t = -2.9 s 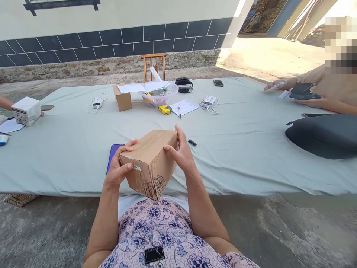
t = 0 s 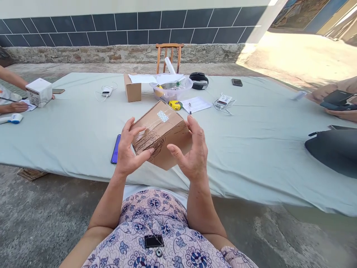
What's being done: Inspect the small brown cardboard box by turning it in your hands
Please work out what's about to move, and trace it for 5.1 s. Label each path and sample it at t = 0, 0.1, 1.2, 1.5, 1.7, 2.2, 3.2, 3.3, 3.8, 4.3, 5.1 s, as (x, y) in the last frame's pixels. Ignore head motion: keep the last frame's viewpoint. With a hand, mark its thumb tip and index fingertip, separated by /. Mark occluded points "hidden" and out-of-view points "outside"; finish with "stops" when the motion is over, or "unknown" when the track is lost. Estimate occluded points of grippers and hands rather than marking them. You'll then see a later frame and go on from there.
small brown cardboard box with black scribbles: (162, 136) (160, 139) (157, 155) (156, 154) (156, 152) (161, 153) stops
black marker pen: hidden hidden hidden hidden hidden hidden (185, 142) (185, 142) (185, 142) (186, 138) (186, 119)
left hand: (151, 146)/(145, 129) (149, 144)/(142, 128) (162, 151)/(161, 134) (161, 146)/(147, 123) (161, 144)/(146, 121) (167, 148)/(154, 126) (166, 146)/(153, 125) (168, 145)/(153, 126) (172, 133)/(154, 131) (171, 134)/(154, 129) (169, 137)/(155, 131)
right hand: (166, 144)/(187, 115) (168, 142)/(187, 116) (183, 131)/(178, 128) (176, 132)/(177, 125) (178, 138)/(184, 121) (170, 137)/(188, 119) (182, 146)/(180, 143) (183, 147)/(181, 144) (183, 147)/(180, 144) (183, 140)/(183, 138) (177, 134)/(175, 132)

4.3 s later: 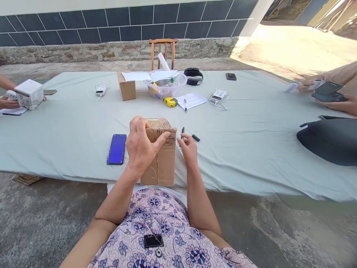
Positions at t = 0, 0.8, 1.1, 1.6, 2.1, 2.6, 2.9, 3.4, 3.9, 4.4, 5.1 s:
black marker pen: (182, 136) (179, 116) (175, 116) (172, 113) (201, 121) (187, 148) (183, 147) (186, 138) (196, 128) (185, 137) (185, 139)
left hand: (165, 132)/(148, 128) (163, 136)/(149, 130) (163, 136)/(149, 131) (161, 138)/(149, 131) (160, 139)/(148, 125) (159, 143)/(141, 118) (160, 143)/(142, 118) (160, 143)/(142, 118) (158, 143)/(141, 119) (158, 144)/(138, 117) (148, 139)/(133, 126)
right hand: (179, 138)/(179, 135) (171, 132)/(169, 130) (169, 130)/(165, 130) (163, 131)/(158, 128) (181, 134)/(190, 120) (185, 156)/(180, 144) (179, 153)/(173, 143) (188, 141)/(181, 135) (191, 128)/(190, 124) (180, 142)/(181, 139) (155, 154)/(174, 123)

